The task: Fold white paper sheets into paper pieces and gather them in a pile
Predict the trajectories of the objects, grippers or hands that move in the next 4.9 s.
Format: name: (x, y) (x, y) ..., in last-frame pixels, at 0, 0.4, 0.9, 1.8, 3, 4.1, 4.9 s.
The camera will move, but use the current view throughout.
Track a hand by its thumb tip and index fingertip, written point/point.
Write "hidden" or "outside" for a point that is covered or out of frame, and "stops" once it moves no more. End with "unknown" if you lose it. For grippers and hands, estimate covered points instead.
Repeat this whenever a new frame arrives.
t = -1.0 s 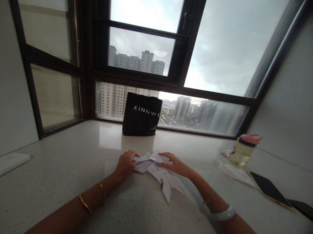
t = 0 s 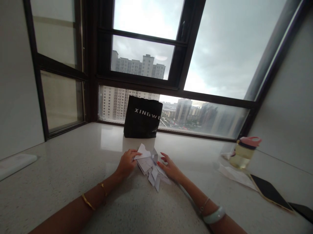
left hand: (135, 160)/(141, 156) (135, 157)/(139, 152) (133, 157)/(134, 150) (134, 157)/(135, 150) (132, 152)/(132, 147) (136, 161)/(139, 158) (131, 154)/(134, 146)
right hand: (158, 164)/(160, 154) (149, 168)/(145, 158) (150, 171)/(147, 160) (146, 169)/(150, 153) (156, 167)/(151, 155) (148, 175)/(152, 155) (158, 155)/(154, 158)

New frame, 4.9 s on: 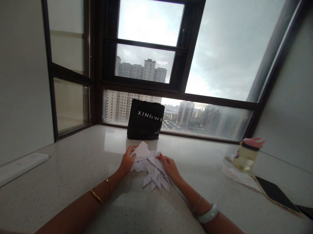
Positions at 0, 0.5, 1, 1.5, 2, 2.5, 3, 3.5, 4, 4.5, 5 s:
pile of folded white paper pieces: (149, 166) (151, 169) (148, 170) (149, 173) (149, 171) (147, 172) (147, 176) (147, 175) (146, 176) (145, 174) (145, 172)
left hand: (135, 154)/(137, 146) (142, 163)/(139, 153) (135, 154)/(137, 151) (139, 160)/(140, 153) (137, 156)/(140, 149) (142, 162)/(142, 152) (131, 147)/(132, 141) (136, 154)/(136, 153) (138, 156)/(138, 152) (134, 149)/(139, 148) (136, 157)/(137, 148)
right hand: (161, 155)/(157, 159) (152, 169)/(157, 155) (160, 158)/(158, 154) (151, 171)/(156, 155) (161, 155)/(156, 155) (150, 177)/(148, 159) (159, 159)/(154, 155) (159, 172)/(158, 164) (155, 181)/(153, 160) (153, 180)/(151, 163) (154, 183)/(152, 160)

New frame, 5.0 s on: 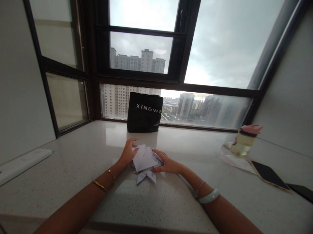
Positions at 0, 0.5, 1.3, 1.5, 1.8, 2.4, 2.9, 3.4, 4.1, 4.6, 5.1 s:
pile of folded white paper pieces: (146, 162) (146, 162) (145, 163) (145, 162) (147, 161) (147, 161) (142, 156) (112, 147) (107, 148) stops
left hand: (137, 149)/(138, 140) (139, 150)/(139, 145) (135, 146)/(137, 142) (136, 149)/(139, 144) (134, 151)/(140, 146) (139, 151)/(138, 146) (165, 170)/(168, 161) (134, 153)/(136, 148) (147, 158)/(146, 152) unknown
right hand: (155, 171)/(152, 151) (154, 164)/(152, 149) (153, 162)/(151, 148) (151, 173)/(148, 154) (156, 154)/(153, 148) (154, 155)/(157, 148) (164, 145)/(159, 148) (161, 147)/(157, 150) (154, 161)/(155, 152) unknown

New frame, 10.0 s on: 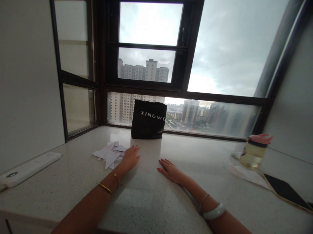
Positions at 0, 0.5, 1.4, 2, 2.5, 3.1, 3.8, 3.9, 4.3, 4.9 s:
folded white paper heart: hidden hidden hidden (122, 158) (145, 159) (153, 161) hidden hidden hidden hidden
folded white paper heart: hidden hidden hidden hidden hidden hidden hidden hidden (115, 145) (137, 145)
left hand: (140, 155)/(140, 148) (128, 153)/(124, 149) (139, 155)/(137, 150) (126, 155)/(123, 148) (145, 152)/(144, 151) (156, 163)/(156, 153) (128, 150)/(130, 144) (120, 151)/(122, 146) (116, 148)/(119, 144) (134, 142)/(136, 144)

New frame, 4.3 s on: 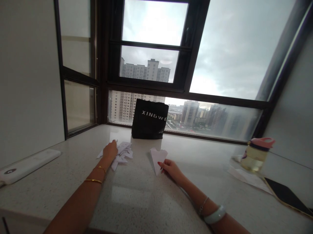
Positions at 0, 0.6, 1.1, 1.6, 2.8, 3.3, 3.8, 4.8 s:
folded white paper heart: (158, 159) (159, 159) (159, 158) (160, 157) (161, 156) (161, 156) (160, 156) (166, 155)
folded white paper heart: (115, 144) (137, 144) (141, 147) (156, 155) hidden hidden hidden hidden
left hand: (116, 147)/(119, 143) (135, 142)/(137, 143) (140, 149)/(143, 147) (151, 166)/(153, 155) (157, 167)/(153, 147) (158, 165)/(154, 152) (154, 157)/(153, 146) (148, 159)/(150, 153)
right hand: (159, 163)/(161, 168) (159, 163)/(161, 168) (159, 162)/(161, 167) (161, 160)/(162, 166) (160, 160)/(164, 156) (162, 160)/(164, 161) (162, 161)/(161, 161) (171, 155)/(171, 155)

